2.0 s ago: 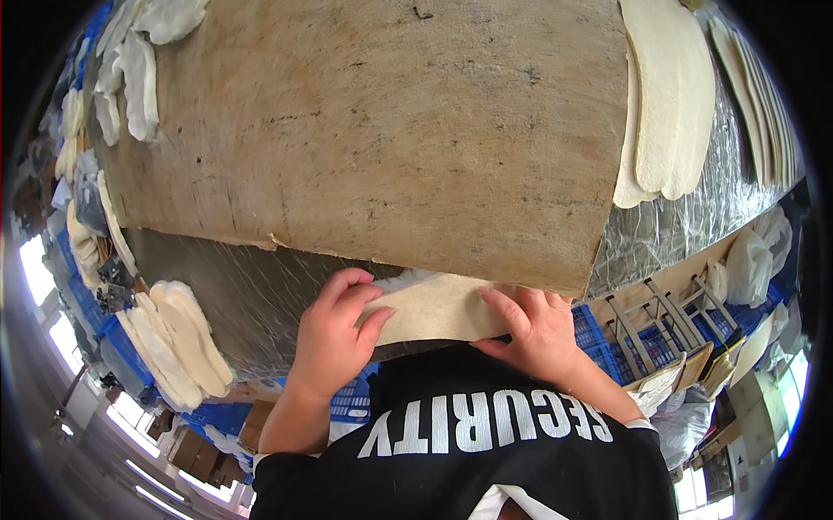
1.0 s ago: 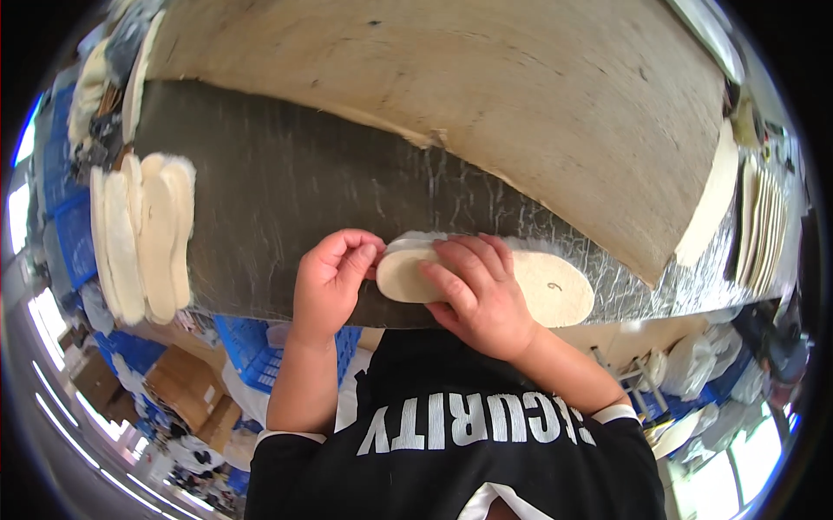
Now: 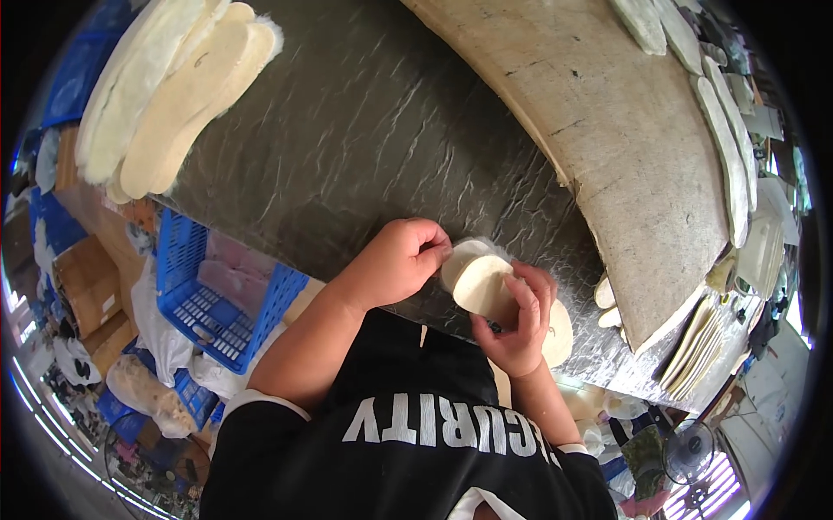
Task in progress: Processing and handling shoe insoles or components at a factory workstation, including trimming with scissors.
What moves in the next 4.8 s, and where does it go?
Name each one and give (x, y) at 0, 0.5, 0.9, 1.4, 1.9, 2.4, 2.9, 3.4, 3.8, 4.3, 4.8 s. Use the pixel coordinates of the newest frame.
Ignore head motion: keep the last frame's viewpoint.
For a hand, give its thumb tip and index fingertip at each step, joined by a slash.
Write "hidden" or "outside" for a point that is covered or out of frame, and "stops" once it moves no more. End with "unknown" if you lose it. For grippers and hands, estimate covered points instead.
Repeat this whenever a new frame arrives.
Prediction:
cream felt insole with fur lining: (505, 299) (505, 295) (508, 297) (513, 301) (500, 307) (493, 318) (526, 343) (530, 353) (518, 330) (513, 332) (523, 367)
left hand: (446, 251)/(445, 256) (455, 260)/(455, 263) (460, 262)/(459, 268) (446, 286)/(444, 278) (419, 297)/(418, 273) (444, 323)/(453, 300) (461, 331)/(476, 326) (464, 316)/(472, 309) (457, 321)/(470, 283) (486, 308)/(485, 219) (480, 341)/(497, 319)
right hand: (480, 314)/(505, 280) (481, 311)/(508, 273) (478, 308)/(505, 273) (466, 316)/(513, 271) (487, 311)/(493, 280) (479, 327)/(484, 300) (490, 321)/(485, 325) (486, 316)/(481, 316) (477, 338)/(480, 322) (499, 292)/(487, 291) (474, 285)/(454, 286)

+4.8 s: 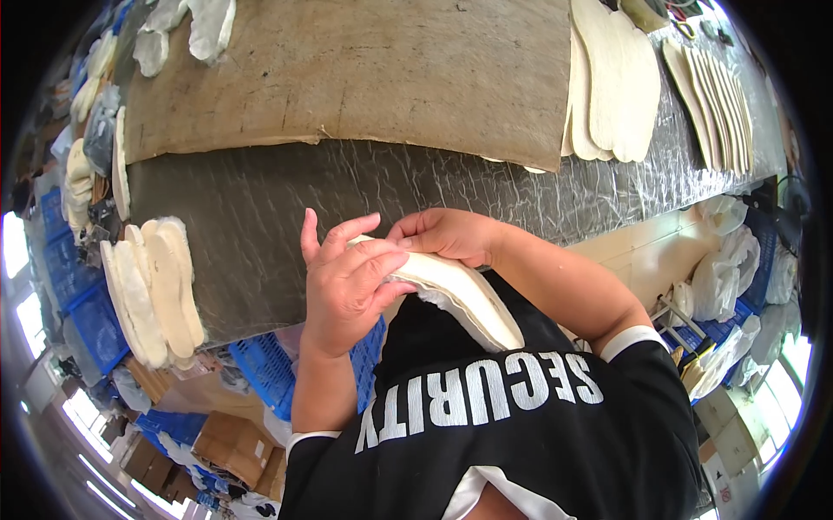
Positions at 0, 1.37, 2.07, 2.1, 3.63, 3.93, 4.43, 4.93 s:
cream felt insole with fur lining: (442, 283) (436, 226) (166, 265) (165, 267) (171, 260) stops
cream felt insole marked 6: hidden hidden hidden hidden (451, 232) (421, 247) (417, 252) (417, 252)
white fur insole lining: (211, 26) (211, 26) (211, 26) (211, 26) (211, 26) (211, 26) (208, 19) (255, 193)
left hand: (412, 286)/(398, 261) (428, 250)/(402, 195) (192, 316)/(179, 312) (200, 306)/(187, 301) (370, 244)/(382, 234) (266, 168)/(264, 170) (210, 67)/(206, 69) (319, 252)/(315, 249)
right hand: (393, 245)/(384, 257) (437, 268)/(429, 193) (473, 246)/(469, 226) (478, 241)/(476, 222) (506, 271)/(515, 260) (475, 249)/(482, 243) (362, 199)/(368, 189) (322, 266)/(327, 197)

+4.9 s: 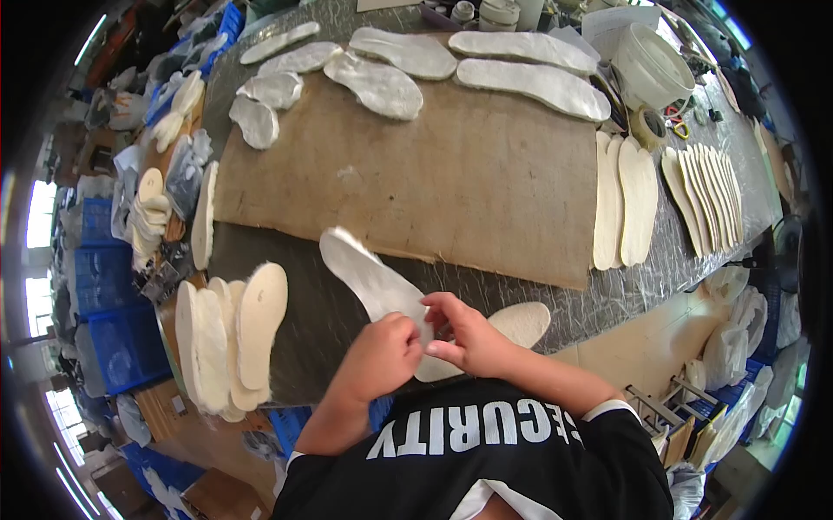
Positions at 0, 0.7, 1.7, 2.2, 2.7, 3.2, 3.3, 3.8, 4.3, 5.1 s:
cream felt insole marked 6: (495, 335) (495, 335) (487, 385) (479, 364) (463, 314) (464, 309) (464, 309) (466, 309) (464, 309) (458, 317)
white fur insole lining: (380, 289) (436, 320) (456, 311) (456, 311) (491, 302) (489, 313) (489, 313) (488, 316) (487, 315) (434, 305)
left hand: (418, 340)/(413, 338) (468, 340)/(467, 330) (438, 403)/(447, 393) (450, 402)/(444, 362) (420, 352)/(421, 323) (419, 343)/(424, 312) (418, 342)/(424, 311) (422, 344)/(428, 312) (422, 340)/(429, 309) (428, 344)/(418, 316)
right hand: (423, 351)/(427, 300) (485, 301)/(486, 287) (526, 313)/(523, 292) (499, 343)/(498, 338) (504, 328)/(498, 301) (502, 325)/(493, 299) (501, 325)/(493, 299) (502, 326)/(491, 300) (502, 326)/(492, 302) (465, 356)/(459, 303)

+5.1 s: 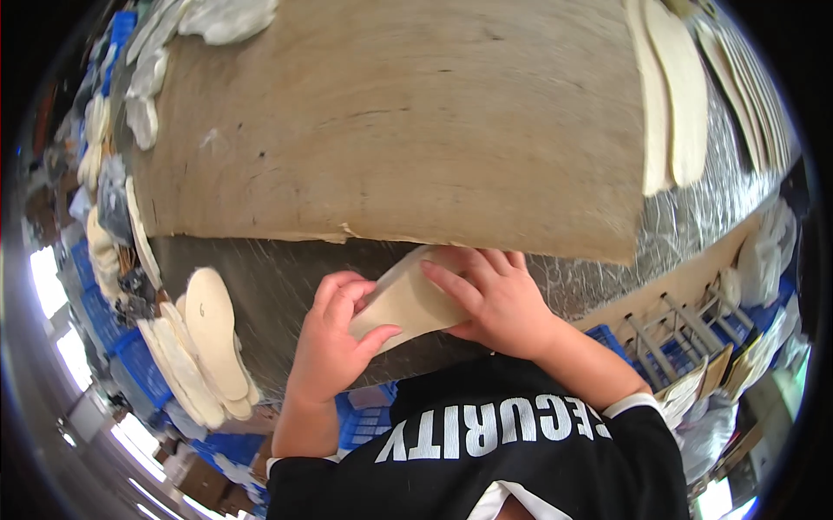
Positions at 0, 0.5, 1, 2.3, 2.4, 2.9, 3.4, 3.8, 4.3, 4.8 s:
cream felt insole marked 6: (419, 299) (429, 307) (437, 302) (455, 312) (456, 312) (461, 306) (476, 320) (471, 325) (475, 321) (474, 314)
white fur insole lining: (391, 274) (393, 282) (394, 282) (428, 283) (429, 283) (437, 287) (445, 291) (452, 295) (451, 291) (458, 282)
left hand: (394, 330)/(370, 295) (377, 321)/(363, 312) (370, 319)/(362, 314) (408, 328)/(407, 313) (407, 324)/(404, 310) (410, 316)/(407, 309) (432, 334)/(427, 326) (438, 334)/(435, 323) (436, 328)/(434, 319) (434, 312)/(432, 308)
right hand: (452, 329)/(425, 267) (473, 348)/(447, 269) (447, 373)/(425, 354) (443, 378)/(421, 353) (445, 377)/(424, 353) (455, 378)/(436, 358) (479, 393)/(458, 388) (507, 355)/(486, 307) (513, 351)/(486, 276) (510, 352)/(491, 276)

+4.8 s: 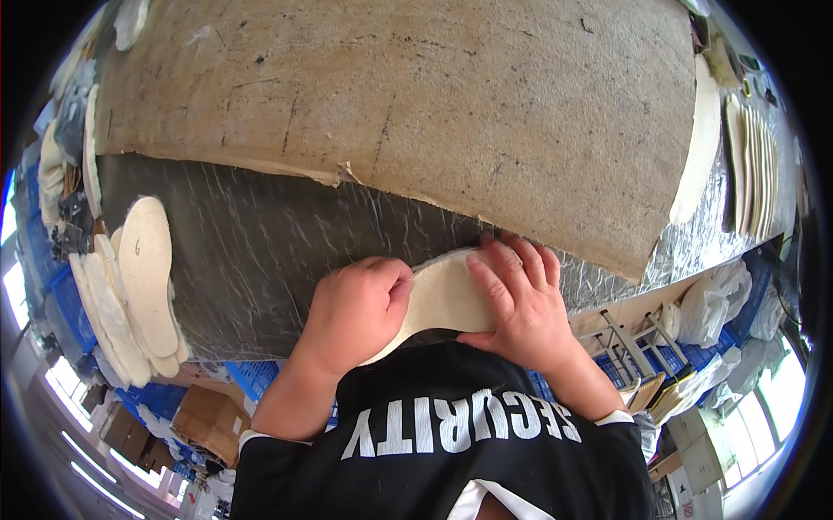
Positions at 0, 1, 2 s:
cream felt insole marked 6: (445, 296) (459, 284) (448, 278)
white fur insole lining: (440, 259) (370, 260) (386, 250)
left hand: (403, 287)/(401, 281) (360, 287)/(352, 263) (371, 279)/(378, 280)
right hand: (473, 341)/(474, 260) (408, 332)/(373, 278) (424, 310)/(398, 251)

